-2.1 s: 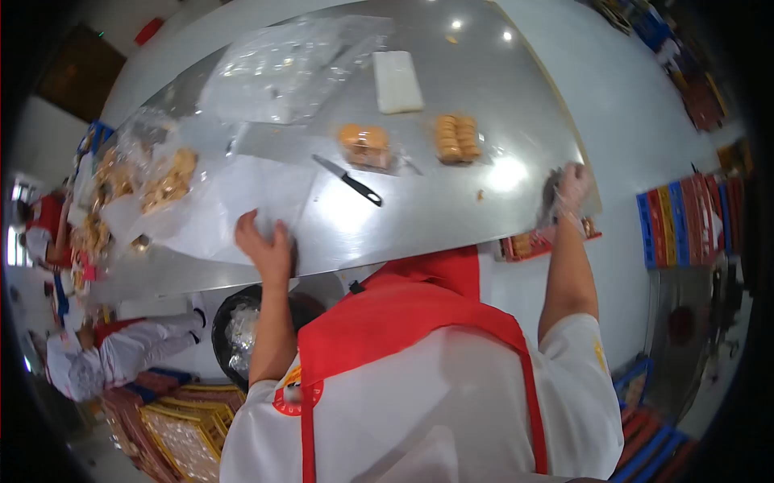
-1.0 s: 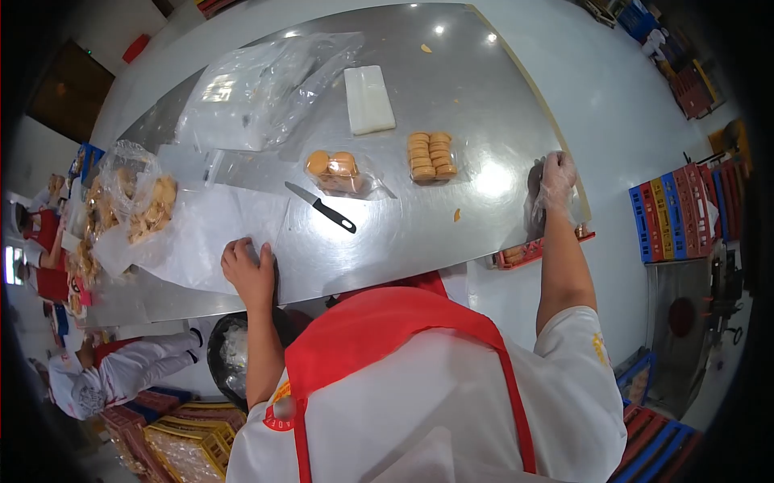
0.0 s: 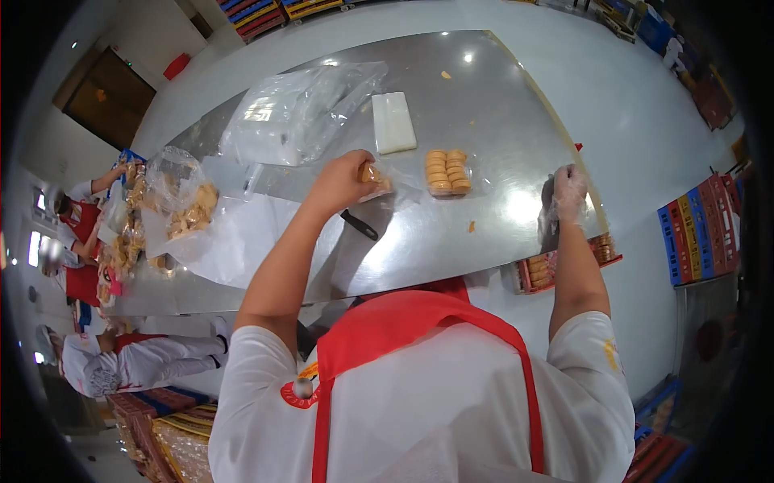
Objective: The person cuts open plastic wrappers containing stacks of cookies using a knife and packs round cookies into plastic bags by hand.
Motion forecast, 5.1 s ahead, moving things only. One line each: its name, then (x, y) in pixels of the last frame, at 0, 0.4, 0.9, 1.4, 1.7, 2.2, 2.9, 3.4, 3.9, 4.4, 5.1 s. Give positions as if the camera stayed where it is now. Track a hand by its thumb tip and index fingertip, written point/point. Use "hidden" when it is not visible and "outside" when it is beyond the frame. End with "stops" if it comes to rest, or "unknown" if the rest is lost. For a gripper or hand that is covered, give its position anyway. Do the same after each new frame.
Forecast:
clear plastic pack of round cookies: (374, 179) (356, 187) (333, 201) (296, 227) (313, 236) (314, 245) (313, 246) (317, 243) (318, 242) (319, 244) (323, 246)
left hand: (375, 191)/(372, 160) (298, 164)/(303, 146) (255, 165)/(298, 146) (257, 175)/(296, 160) (248, 200)/(294, 174) (286, 232)/(304, 224) (288, 244)/(305, 220) (292, 239)/(304, 221) (287, 234)/(302, 225) (290, 237)/(304, 222) (285, 229)/(300, 223)
right hand: (564, 168)/(563, 172) (564, 164)/(564, 168) (564, 163)/(564, 165) (562, 163)/(561, 168) (564, 167)/(566, 170) (556, 169)/(562, 172) (554, 195)/(554, 187) (553, 197)/(555, 189) (554, 182)/(553, 166) (552, 199)/(559, 190) (558, 156)/(565, 161)

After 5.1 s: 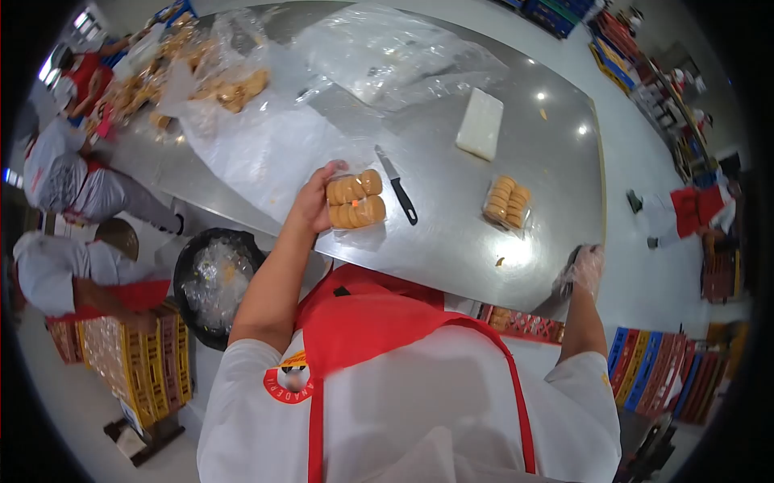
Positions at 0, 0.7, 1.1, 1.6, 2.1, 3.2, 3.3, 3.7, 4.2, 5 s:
clear plastic pack of round cookies: (356, 199) (368, 208) (414, 220) (412, 234) (413, 248) (392, 223) (399, 214) (421, 196) (422, 189) (425, 177)
black-handled knife: (397, 185) (403, 181) (462, 197) (454, 201) (436, 223) (457, 215) (451, 214) (432, 206) (425, 206) (416, 201)
left hand: (330, 163)/(348, 166) (345, 176)/(354, 172) (399, 195)/(400, 195) (404, 202)/(402, 203) (413, 226)/(416, 215) (402, 194)/(400, 188) (406, 185)/(404, 181) (421, 167)/(418, 165) (417, 163)/(414, 164) (409, 163)/(406, 164)
right hand: (589, 244)/(590, 251) (410, 210)/(412, 196) (443, 214)/(445, 207) (443, 206)/(444, 211) (424, 227)/(421, 232) (455, 230)/(456, 204) (450, 232)/(452, 203) (432, 234)/(440, 192) (425, 231)/(431, 193) (414, 228)/(418, 189)

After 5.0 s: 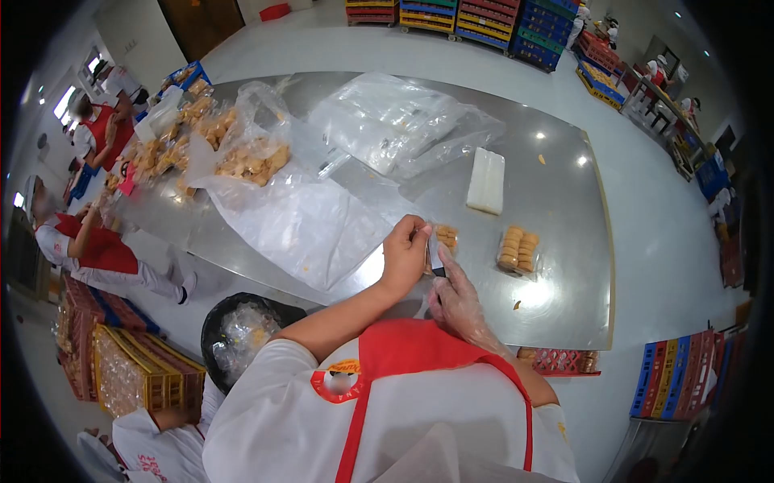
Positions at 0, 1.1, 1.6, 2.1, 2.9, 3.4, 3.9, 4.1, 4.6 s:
clear plastic pack of round cookies: (443, 240) (450, 261) (448, 263) (454, 265) (460, 268) (463, 262) (458, 265) (460, 256) (466, 268)
black-handled knife: (437, 262) (447, 262) (444, 268) (448, 265) (443, 276) (460, 269) (456, 264) (447, 274) (446, 273)
left hand: (428, 229)/(426, 230) (440, 240)/(435, 242) (438, 244)/(438, 244) (439, 245)/(440, 238) (447, 245)/(448, 240) (451, 264)/(450, 241) (446, 245)/(450, 241) (440, 237)/(444, 235) (446, 242)/(447, 242)
right hand: (437, 286)/(438, 251) (448, 282)/(450, 247) (444, 289)/(443, 256) (451, 280)/(449, 256) (446, 292)/(439, 269) (462, 279)/(460, 256) (456, 282)/(455, 256) (449, 288)/(446, 262) (450, 285)/(444, 263)

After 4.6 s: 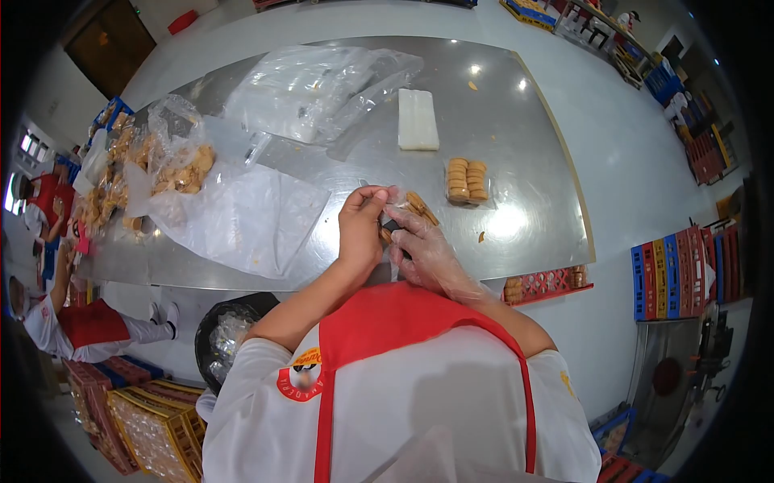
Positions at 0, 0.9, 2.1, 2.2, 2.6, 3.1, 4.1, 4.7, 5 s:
clear plastic pack of round cookies: (410, 213) (363, 208) (346, 277) (350, 276) (351, 271) (351, 272) (363, 276) (362, 245) (364, 242)
black-handled knife: (389, 223) (407, 208) hidden hidden hidden hidden hidden hidden hidden
left hand: (380, 191)/(382, 190) (333, 177)/(335, 177) (337, 240)/(339, 242) (340, 242)/(342, 244) (341, 238)/(335, 226) (349, 236)/(349, 227) (358, 242)/(359, 232) (363, 249)/(357, 235) (363, 248)/(360, 239)
right hand: (396, 235)/(385, 213) (414, 229)/(408, 207) (343, 252)/(345, 248) (348, 249)/(349, 245) (356, 234)/(360, 236) (351, 239)/(335, 231) (362, 219)/(358, 226) stops

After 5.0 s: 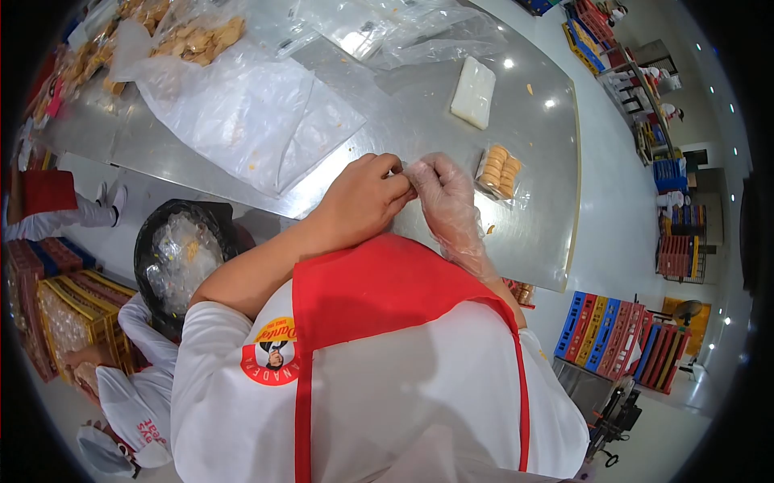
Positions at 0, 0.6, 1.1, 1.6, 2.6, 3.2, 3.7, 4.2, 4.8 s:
clear plastic pack of round cookies: (407, 194) (410, 190) (397, 205) (396, 209) (394, 219) (407, 203) (419, 185) (422, 176) (417, 175)
left hand: (403, 199)/(403, 189) (410, 201)/(408, 194) (397, 192)/(402, 178) (396, 197)/(387, 194) (406, 186)/(406, 179) (403, 180)/(417, 177) (424, 204)/(418, 196) (418, 209)/(420, 201) (416, 207)/(416, 199)
right hand: (414, 167)/(409, 173) (437, 164)/(432, 166) (418, 169)/(411, 176) (408, 180)/(417, 188) (420, 194)/(426, 193) (445, 173)/(447, 170) (438, 188)/(442, 187) (441, 199)/(438, 195) (428, 207)/(431, 203)

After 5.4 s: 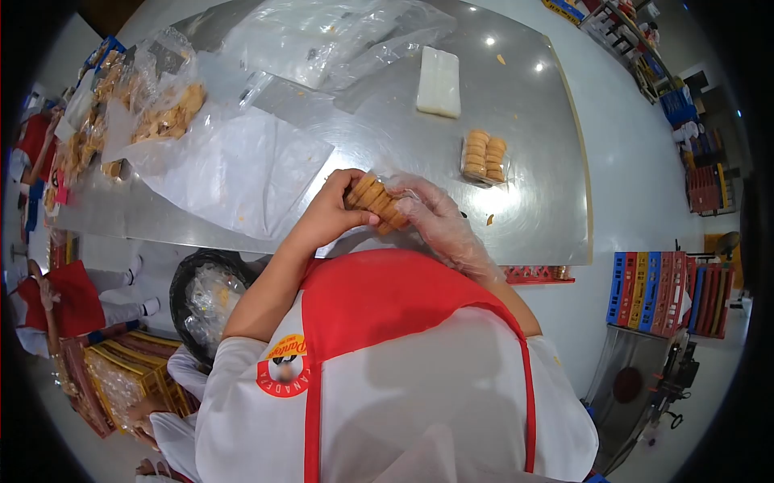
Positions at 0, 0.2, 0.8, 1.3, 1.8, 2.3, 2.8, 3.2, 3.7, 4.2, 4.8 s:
clear plastic pack of round cookies: (379, 202) (383, 203) (396, 218) (372, 217) (356, 201) (215, 247) (167, 399) (160, 445) (170, 464) (125, 341) (197, 239)
left hand: (375, 219)/(363, 176) (375, 221)/(365, 179) (382, 259)/(366, 184) (373, 239)/(351, 190) (349, 210)/(341, 152) (194, 262)/(197, 207) (171, 421)/(155, 398) (169, 469)/(149, 444) outside/(157, 463) (120, 335)/(118, 301) (179, 230)/(178, 203)
right hand: (401, 202)/(394, 196) (412, 196)/(401, 188) (435, 196)/(430, 186) (446, 193)/(449, 178) (441, 199)/(426, 183) (347, 195)/(335, 184) (244, 221)/(233, 217) (248, 216)/(241, 217) (161, 246)/(167, 243) (128, 333)/(115, 325) (247, 227)/(216, 220)

